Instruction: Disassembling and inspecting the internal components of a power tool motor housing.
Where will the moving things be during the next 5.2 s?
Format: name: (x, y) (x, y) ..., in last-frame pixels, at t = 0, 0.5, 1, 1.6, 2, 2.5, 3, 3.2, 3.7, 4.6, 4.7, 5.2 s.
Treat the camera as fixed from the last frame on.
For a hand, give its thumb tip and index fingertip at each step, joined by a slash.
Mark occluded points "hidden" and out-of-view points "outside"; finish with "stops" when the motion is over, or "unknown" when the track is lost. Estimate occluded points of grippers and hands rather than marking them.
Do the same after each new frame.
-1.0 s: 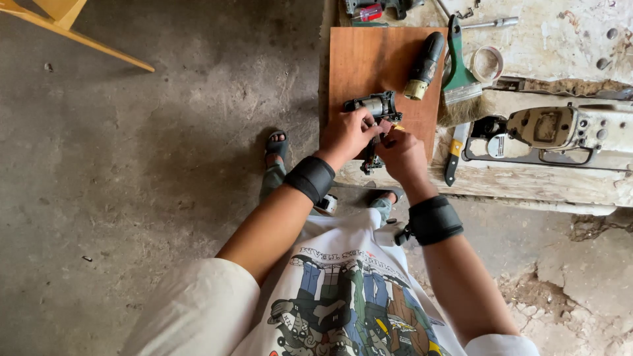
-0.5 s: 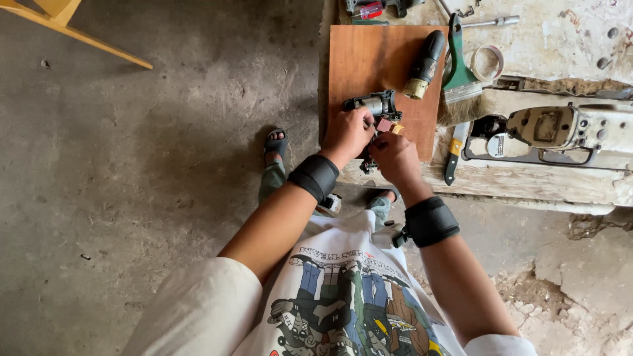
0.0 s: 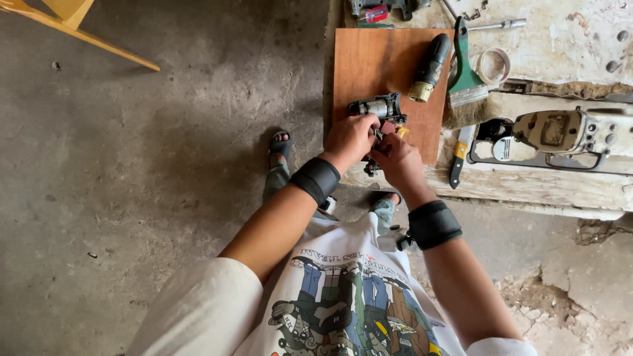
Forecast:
left hand: (373, 136)/(377, 127) (370, 140)/(372, 122) (377, 130)/(385, 127) (384, 130)/(385, 126) (377, 136)/(387, 135) (378, 134)/(389, 133) (379, 137)/(390, 136) (385, 132)/(389, 129) (376, 134)/(373, 136) (377, 135)/(374, 124) stops
right hand: (372, 153)/(383, 145) (371, 152)/(382, 141) (371, 153)/(385, 139) (373, 151)/(384, 140) (370, 151)/(385, 135) (370, 153)/(384, 141) (372, 145)/(386, 138) (372, 146)/(386, 130) (377, 143)/(384, 133) (376, 144)/(386, 133) (376, 144)/(386, 135) (374, 150)/(390, 139)

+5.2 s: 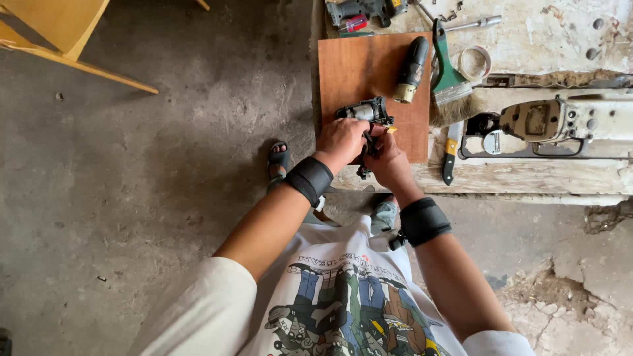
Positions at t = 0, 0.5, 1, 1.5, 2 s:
right hand: (365, 154)/(380, 142) (365, 153)/(379, 139) (368, 148)/(377, 139) (367, 149)/(378, 138) (363, 156)/(372, 132)

